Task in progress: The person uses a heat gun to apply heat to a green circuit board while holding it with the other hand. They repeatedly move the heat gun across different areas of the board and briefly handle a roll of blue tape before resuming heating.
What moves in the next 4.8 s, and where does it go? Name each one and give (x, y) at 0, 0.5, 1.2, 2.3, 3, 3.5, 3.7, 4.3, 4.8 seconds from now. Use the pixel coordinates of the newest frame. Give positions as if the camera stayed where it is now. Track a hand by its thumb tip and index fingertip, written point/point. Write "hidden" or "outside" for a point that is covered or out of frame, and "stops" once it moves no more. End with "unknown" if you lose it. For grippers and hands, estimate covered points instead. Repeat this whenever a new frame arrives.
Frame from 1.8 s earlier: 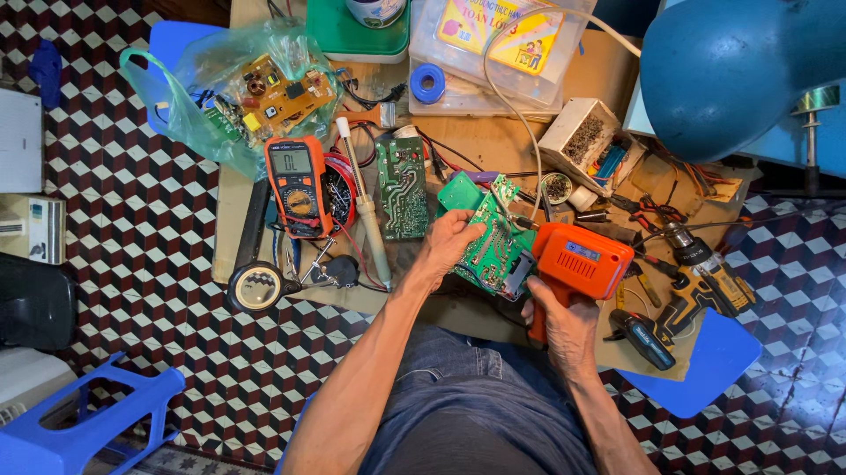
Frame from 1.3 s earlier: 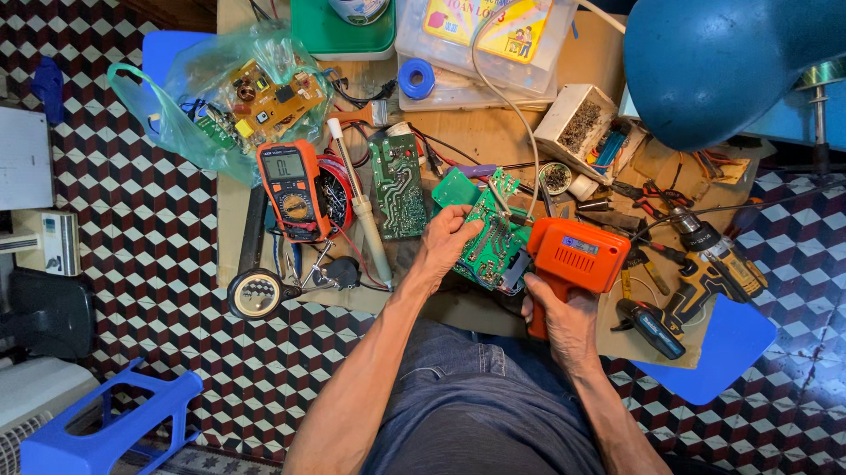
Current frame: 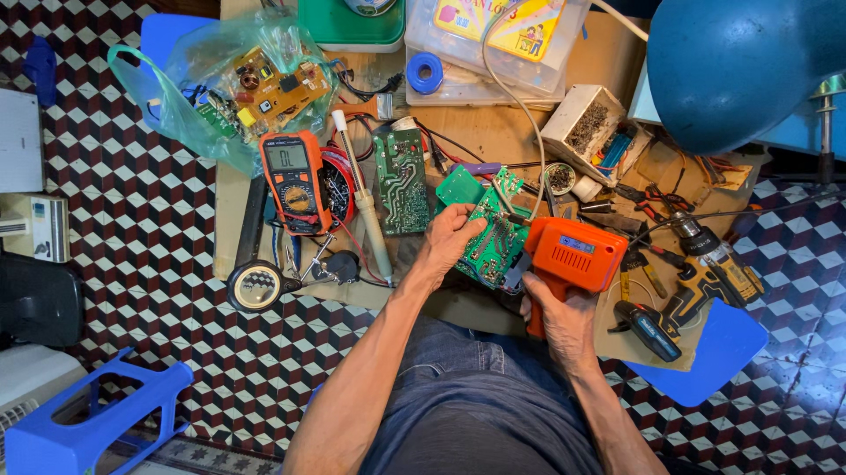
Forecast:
orange soldering gun: (574, 256) (573, 255) (587, 261) (654, 249) (666, 288) (645, 320) (632, 309) (616, 301) (624, 310)
small blue spool: (424, 73) (424, 73) (424, 73) (424, 73) (424, 73) (424, 73) (424, 73) (424, 73) (447, 94)
left hand: (482, 221)/(480, 211) (483, 223)/(479, 212) (482, 222)/(479, 212) (469, 222)/(450, 205) (507, 189)/(510, 182) (435, 129)/(443, 137) (416, 141)/(421, 149) (455, 94)/(452, 61) (460, 93)/(454, 71)
right hand: (527, 278)/(534, 270) (526, 279)/(534, 270) (534, 280)/(540, 273) (598, 257)/(595, 259) (609, 285)/(611, 280) (592, 314)/(591, 311) (577, 307)/(576, 305) (559, 302)/(563, 296) (562, 306)/(559, 302)

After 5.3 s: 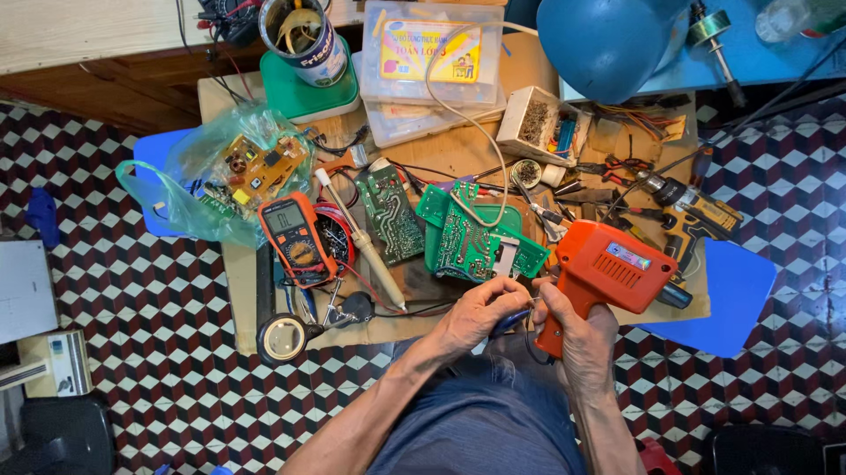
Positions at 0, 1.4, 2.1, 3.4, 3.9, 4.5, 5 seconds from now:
orange soldering gun: (612, 268) (632, 286) (624, 256) (637, 204) (611, 152) (593, 143) (629, 203)
green circuit board with white cable: (475, 240) (484, 238) (492, 231) (510, 221) (499, 223) stops
small blue spool: (509, 321) hidden (453, 249) hidden hidden hidden hidden
left hand: (519, 292)/(526, 301) (457, 238)/(457, 239) (466, 222)/(468, 225) (484, 227)/(488, 228) (473, 223)/(475, 223) (451, 211)/(453, 213) (466, 212)/(465, 217)
right hand: (549, 292)/(545, 282) (571, 305)/(566, 303) (568, 277)/(564, 274) (583, 227)/(576, 229) (563, 174)/(561, 183) (548, 166)/(547, 177) (574, 226)/(571, 229)

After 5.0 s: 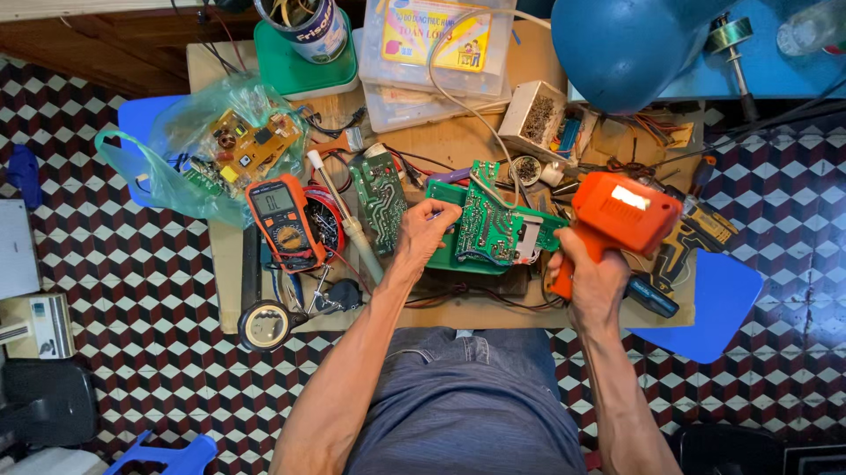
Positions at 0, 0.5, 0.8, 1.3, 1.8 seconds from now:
orange soldering gun: (621, 214) (567, 261) (563, 257) (557, 253) (555, 252)
right hand: (564, 233)/(561, 235) (520, 284)/(522, 278) (516, 277)/(518, 273) (512, 274)/(517, 267) (510, 275)/(518, 265)

